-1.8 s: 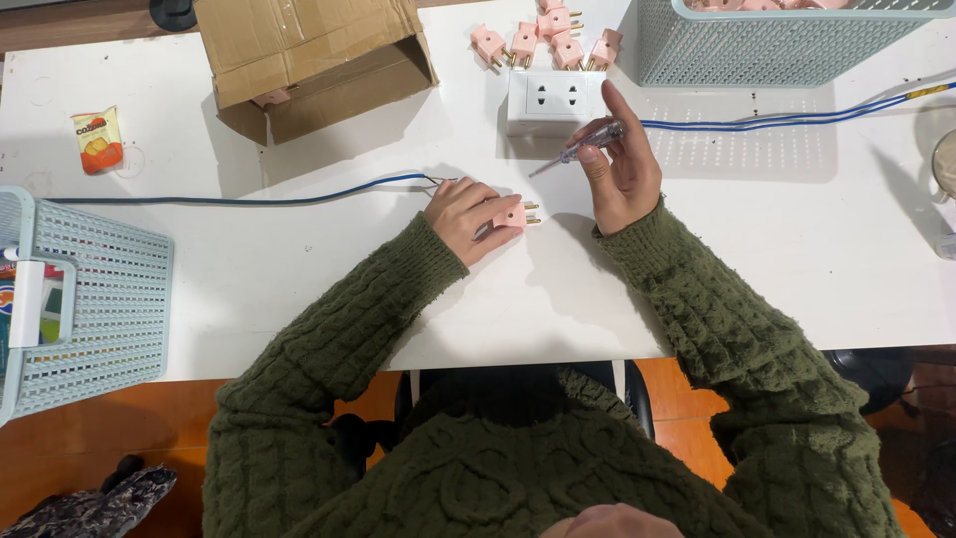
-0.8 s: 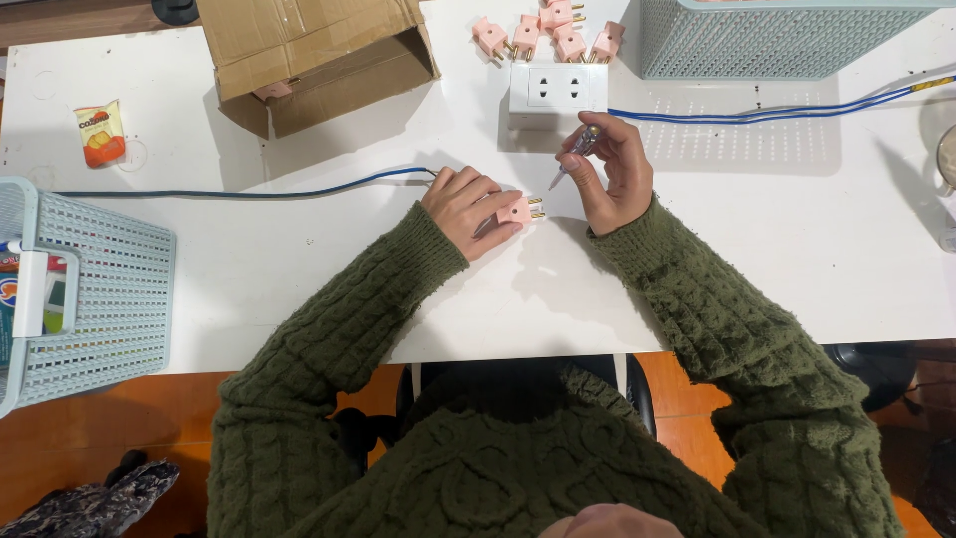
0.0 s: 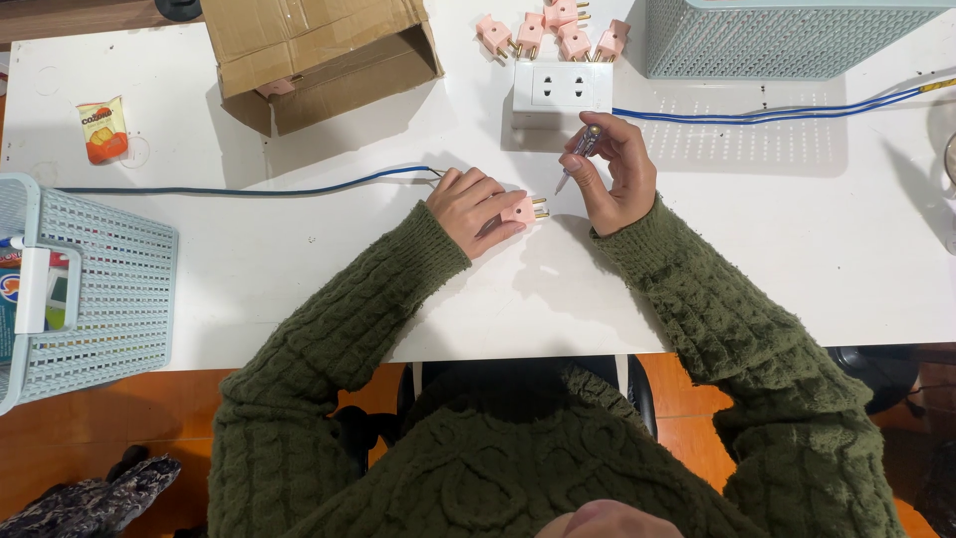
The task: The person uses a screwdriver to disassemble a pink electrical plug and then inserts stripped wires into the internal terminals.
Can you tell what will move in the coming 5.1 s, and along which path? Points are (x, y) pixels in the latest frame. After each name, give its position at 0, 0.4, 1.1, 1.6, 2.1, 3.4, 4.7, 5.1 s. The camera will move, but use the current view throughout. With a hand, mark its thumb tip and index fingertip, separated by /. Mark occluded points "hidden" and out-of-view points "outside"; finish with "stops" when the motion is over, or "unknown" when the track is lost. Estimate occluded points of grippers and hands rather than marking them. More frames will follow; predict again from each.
right hand: (572, 157)/(589, 116) (570, 157)/(587, 117) (569, 159)/(582, 116) (560, 166)/(577, 122) stops

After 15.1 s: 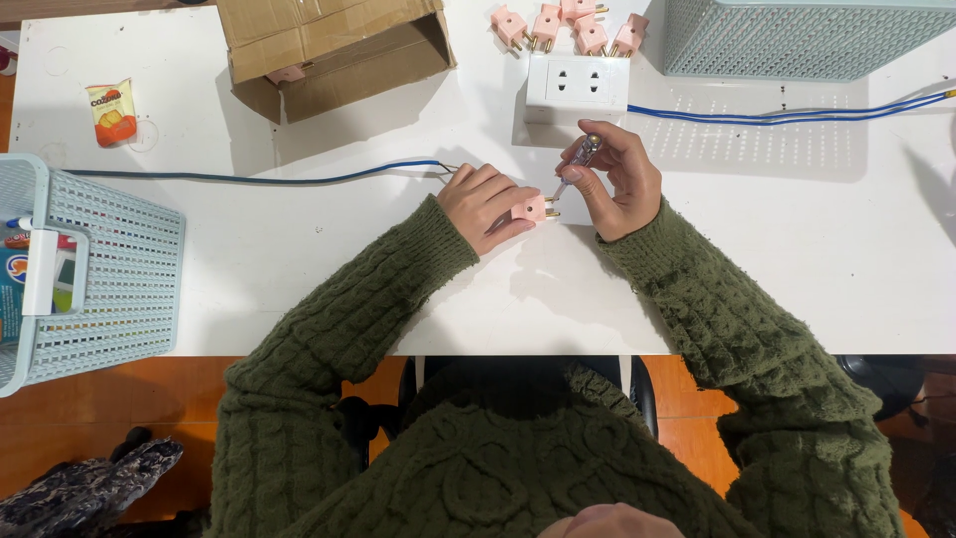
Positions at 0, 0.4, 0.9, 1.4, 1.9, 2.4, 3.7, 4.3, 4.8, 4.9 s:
clear-handled tester screwdriver: (578, 161) (578, 162) (578, 162) (578, 162) (578, 163) (578, 163) (577, 164) (576, 159) (564, 174) (562, 178)

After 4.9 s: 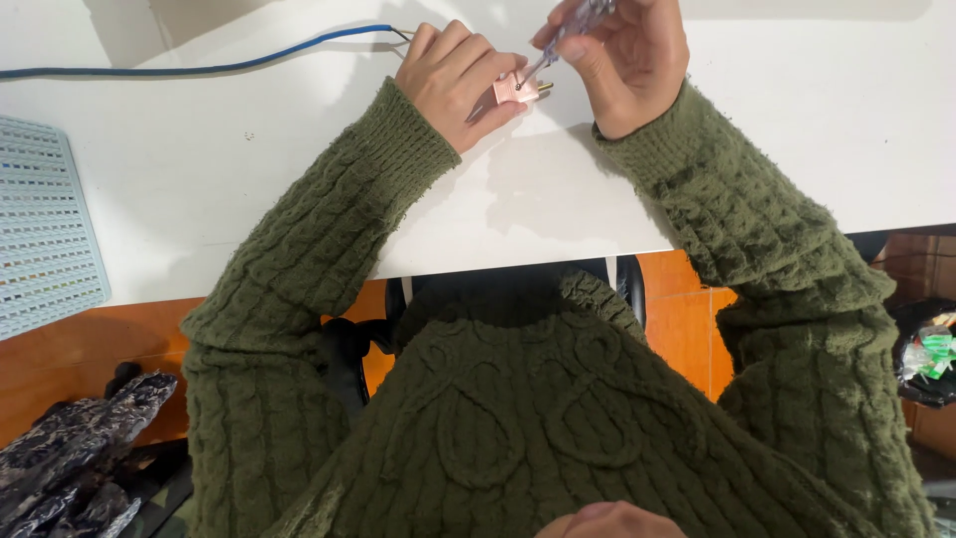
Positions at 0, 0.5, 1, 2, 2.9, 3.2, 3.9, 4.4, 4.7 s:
clear-handled tester screwdriver: (565, 36) (550, 44) (538, 57) (536, 61) (528, 74) (530, 63) (533, 61) stops
right hand: (576, 54)/outside (563, 51)/outside (543, 58)/(538, 9) (536, 65)/(523, 21) (528, 77)/(516, 34) (537, 67)/(522, 24) (540, 67)/(528, 20) (536, 69)/(525, 20) (536, 74)/(528, 23)

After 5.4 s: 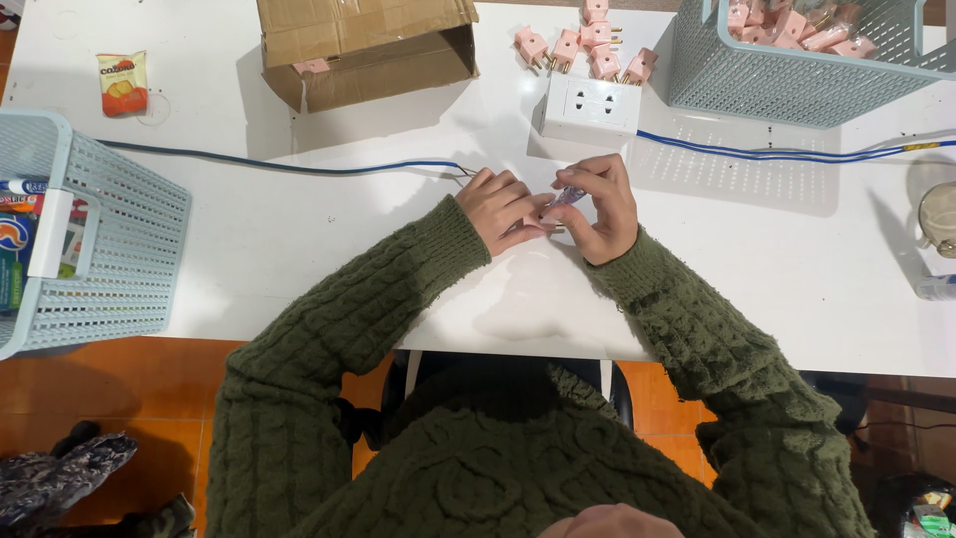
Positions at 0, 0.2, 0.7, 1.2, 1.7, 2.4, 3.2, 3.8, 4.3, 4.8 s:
pink electrical plug: (539, 217) (542, 219) (539, 216) (535, 219) (544, 208) (536, 197) (507, 164) (512, 161) stops
clear-handled tester screwdriver: (565, 199) (564, 196) (560, 202) (565, 205) (595, 187) (621, 196) (580, 247) (570, 246) (561, 240) (545, 235)
left hand: (549, 233)/(548, 201) (548, 233)/(539, 211) (546, 230)/(535, 213) (546, 233)/(532, 217) (542, 222)/(537, 207) (527, 190)/(534, 176) (491, 152)/(497, 143) (497, 149)/(506, 143) (504, 156)/(509, 149) (501, 148)/(508, 143)
right hand: (558, 209)/(563, 168) (570, 202)/(569, 165) (556, 211)/(556, 172) (555, 213)/(556, 180) (594, 192)/(595, 179) (596, 173)/(593, 154) (561, 234)/(549, 247) (548, 237)/(544, 244) (542, 232)/(533, 215) (532, 231)/(516, 206)

